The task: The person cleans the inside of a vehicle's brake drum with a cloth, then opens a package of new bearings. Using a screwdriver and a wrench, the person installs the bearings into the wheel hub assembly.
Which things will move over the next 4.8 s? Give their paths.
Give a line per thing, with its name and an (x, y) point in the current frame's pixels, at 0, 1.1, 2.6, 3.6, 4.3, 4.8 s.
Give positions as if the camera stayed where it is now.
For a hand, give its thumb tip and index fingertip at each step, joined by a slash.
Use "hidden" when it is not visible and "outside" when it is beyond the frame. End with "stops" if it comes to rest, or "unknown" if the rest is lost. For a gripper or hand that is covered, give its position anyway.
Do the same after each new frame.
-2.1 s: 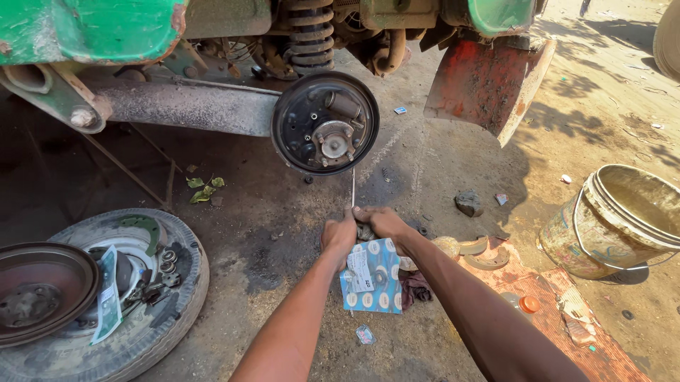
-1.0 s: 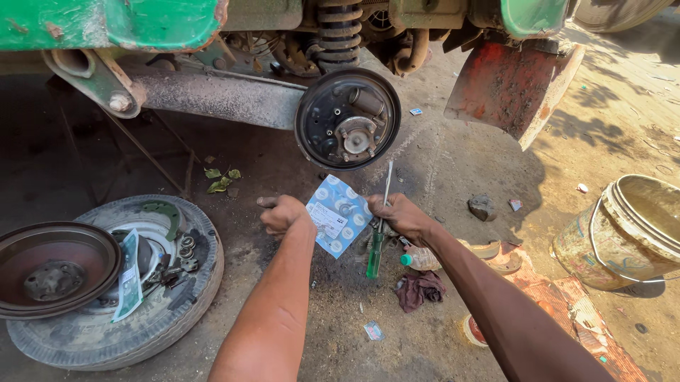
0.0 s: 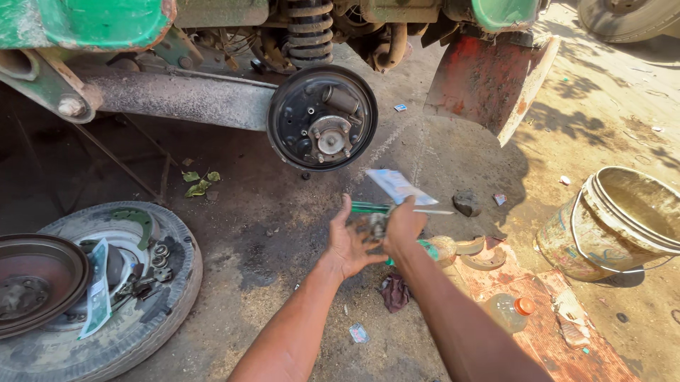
green-handled screwdriver: (395, 209) (415, 218) (466, 208) (391, 224) (378, 221) (391, 224)
blue plastic parts packet: (401, 188) (340, 229) (335, 219) (347, 252) (342, 217) (356, 230)
dirty grey cloth: (376, 226) hidden hidden (384, 253) (367, 239) (392, 244)
left hand: (352, 205)/(374, 219) (332, 210)/(327, 204) (318, 198)/(316, 195) (344, 213)/(342, 211) (346, 214)/(332, 202) (351, 222)/(349, 221)
right hand: (416, 194)/(407, 200) (413, 229)/(415, 226) (431, 206)/(441, 209) (353, 223)/(357, 223) (349, 209)/(357, 205) (363, 221)/(361, 214)

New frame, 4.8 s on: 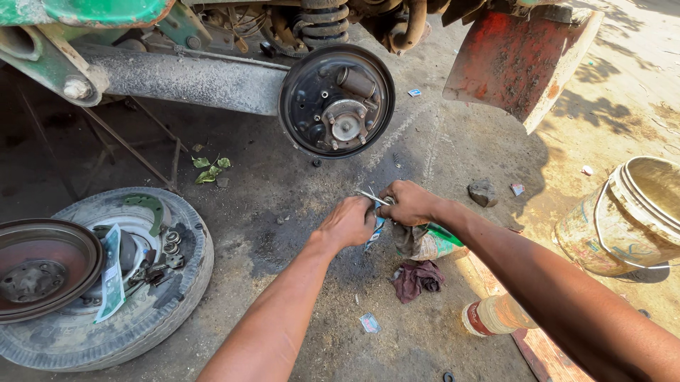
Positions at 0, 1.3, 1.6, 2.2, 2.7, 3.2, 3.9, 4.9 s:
green-handled screwdriver: (409, 218) (420, 213) (417, 216) (382, 229) (321, 221) (333, 214) (311, 213) (280, 236)
blue plastic parts packet: (373, 223) (363, 209) (346, 204) (367, 202) (362, 212) (369, 224) (356, 221) (328, 238)
dirty grey cloth: (410, 239) (407, 229) (405, 220) hidden hidden hidden hidden (296, 260)
left hand: (368, 214)/(366, 213) (328, 189)/(336, 203) (323, 199)/(342, 200) (354, 197)/(381, 203) (331, 202)/(342, 211) (360, 199)/(357, 211) (337, 200)/(334, 207) (303, 221)/(305, 230)
right hand: (380, 214)/(379, 207) (386, 200)/(384, 196) (386, 190)/(390, 196) (363, 203)/(359, 213) (403, 175)/(384, 177) (382, 208)/(370, 206) (380, 206)/(372, 209) (374, 204)/(370, 199)

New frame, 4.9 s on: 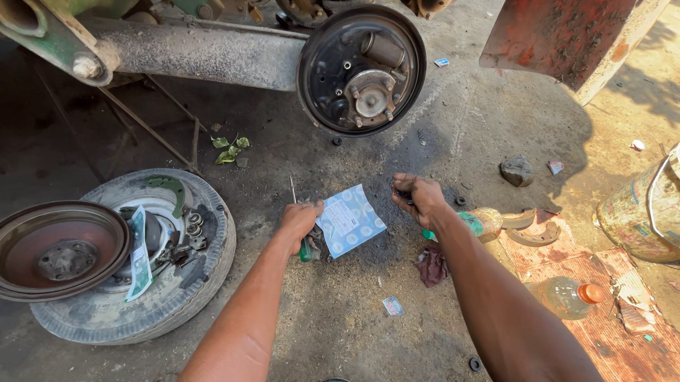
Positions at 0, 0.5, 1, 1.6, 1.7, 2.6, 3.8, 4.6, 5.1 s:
green-handled screwdriver: (299, 219) (302, 232) (314, 236) (312, 236) (309, 237) (308, 237) (332, 192) (343, 180) (365, 176)
blue plastic parts packet: (348, 221) (394, 258) (391, 262) (363, 256) (363, 256) (355, 253) stops
dirty grey cloth: (316, 244) (313, 244) (329, 236) (324, 233) (322, 234) (317, 234) (274, 205) (27, 315) (27, 315)
bunch of small black rings: (404, 195) (377, 229) (384, 252) (360, 252) (360, 252) (370, 262) (364, 258) stops
left hand: (321, 203)/(324, 212) (330, 235)/(321, 238) (340, 236)/(333, 237) (337, 234)/(330, 235) (336, 234)/(329, 235) (333, 232)/(329, 234) (286, 204)/(278, 199) (201, 228)/(184, 220) (202, 207)/(196, 203)
right hand: (398, 184)/(393, 179) (377, 238)/(374, 234) (387, 264)/(384, 252) (355, 259)/(361, 250) (357, 256)/(361, 247) (368, 253)/(371, 243) (345, 197)/(334, 197) (357, 178)/(358, 189) (378, 167)/(373, 160)

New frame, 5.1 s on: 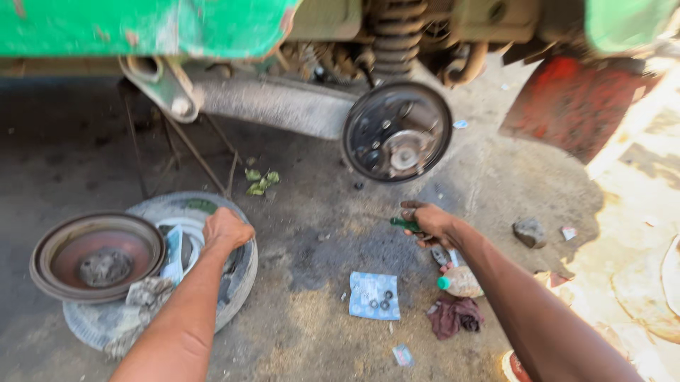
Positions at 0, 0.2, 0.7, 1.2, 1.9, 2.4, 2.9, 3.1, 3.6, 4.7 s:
green-handled screwdriver: (395, 221) (424, 213) (510, 137) (489, 124) (471, 129) (467, 125) (469, 128) (476, 139) (514, 121) (485, 114)
small silver metal piston: hidden (304, 210) (434, 124) (444, 115) (435, 120) stops
left hand: (247, 232)/(241, 227) (302, 202)/(301, 203) (429, 132)/(429, 119) (445, 118)/(445, 101) (444, 92)/(425, 100) (454, 96)/(434, 103) (443, 108)/(429, 100) (437, 107)/(424, 101) (439, 126)/(423, 118) (437, 109)/(416, 121)
right hand: (409, 214)/(404, 206) (433, 203)/(428, 209) (489, 139)/(483, 146) (464, 122)/(456, 126) (449, 121)/(441, 122) (442, 120)/(438, 123) (448, 131)/(441, 129) (461, 142)/(457, 140) (487, 127)/(495, 123) (457, 112)/(467, 117)

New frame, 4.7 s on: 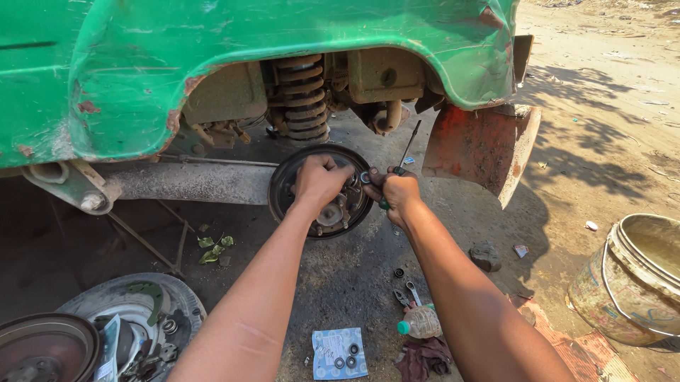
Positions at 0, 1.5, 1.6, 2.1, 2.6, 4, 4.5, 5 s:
green-handled screwdriver: (399, 167) (395, 174) (407, 183) (413, 170) (411, 154) (401, 153) (392, 148) (386, 146)
left hand: (351, 170)/(334, 183) (352, 174)/(334, 165) stops
right hand: (373, 168)/(385, 170) (393, 179)/(401, 184) (406, 186)/(409, 186) (405, 173)/(417, 171) (409, 161)/(429, 161) (397, 166)/(415, 156) (396, 159)/(415, 149) (397, 152)/(400, 146)

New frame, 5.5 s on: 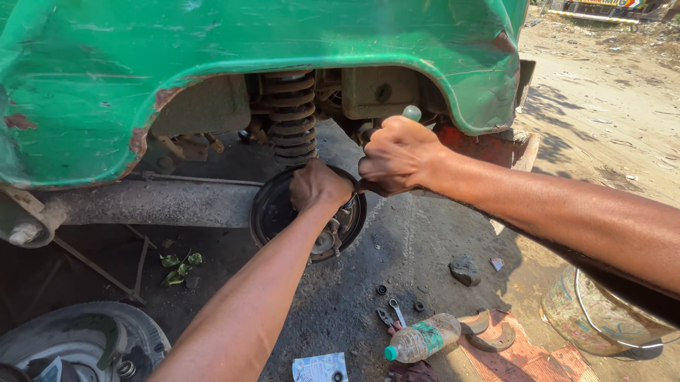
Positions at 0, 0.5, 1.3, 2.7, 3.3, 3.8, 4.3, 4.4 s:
green-handled screwdriver: (377, 161) (393, 178) (391, 172) (393, 194) (382, 241) (359, 257) (355, 249) (358, 249)
left hand: (354, 190)/(324, 182) (351, 196)/(328, 182) (341, 194)/(328, 185) (343, 194)/(330, 187) (342, 193)/(330, 186) (343, 194)/(327, 184) (341, 198)/(328, 188) (343, 200)/(329, 190)
right hand: (384, 177)/(404, 170) (406, 192)/(409, 186) (420, 171)/(418, 166) (411, 194)/(411, 195) (394, 259)/(390, 245) (360, 283)/(362, 236) (358, 277)/(361, 232) (363, 276)/(363, 231)

